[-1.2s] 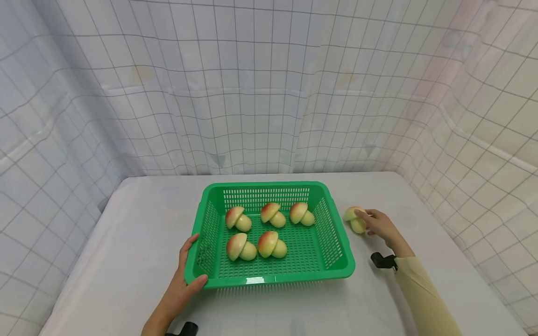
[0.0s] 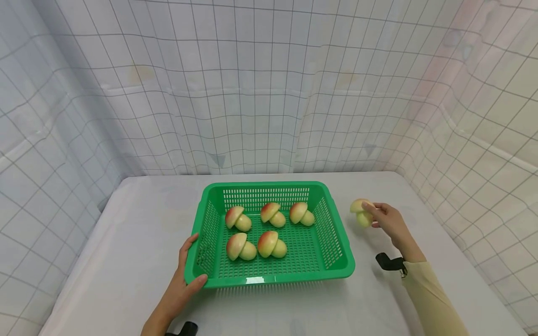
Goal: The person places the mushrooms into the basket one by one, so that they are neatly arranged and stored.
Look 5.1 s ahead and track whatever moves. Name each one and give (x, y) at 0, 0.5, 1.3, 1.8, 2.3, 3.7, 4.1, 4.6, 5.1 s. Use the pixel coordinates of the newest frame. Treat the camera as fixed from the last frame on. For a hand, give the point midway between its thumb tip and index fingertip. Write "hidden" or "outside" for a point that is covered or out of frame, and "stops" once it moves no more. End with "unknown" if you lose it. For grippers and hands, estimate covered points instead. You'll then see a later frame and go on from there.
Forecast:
yellow toy mushroom with red-tinged cap: (362, 212) (360, 205) (339, 204) (324, 207) (312, 217) (302, 233) stops
right hand: (359, 204) (356, 198) (333, 198) (315, 202) (302, 211) (288, 228) (289, 231) stops

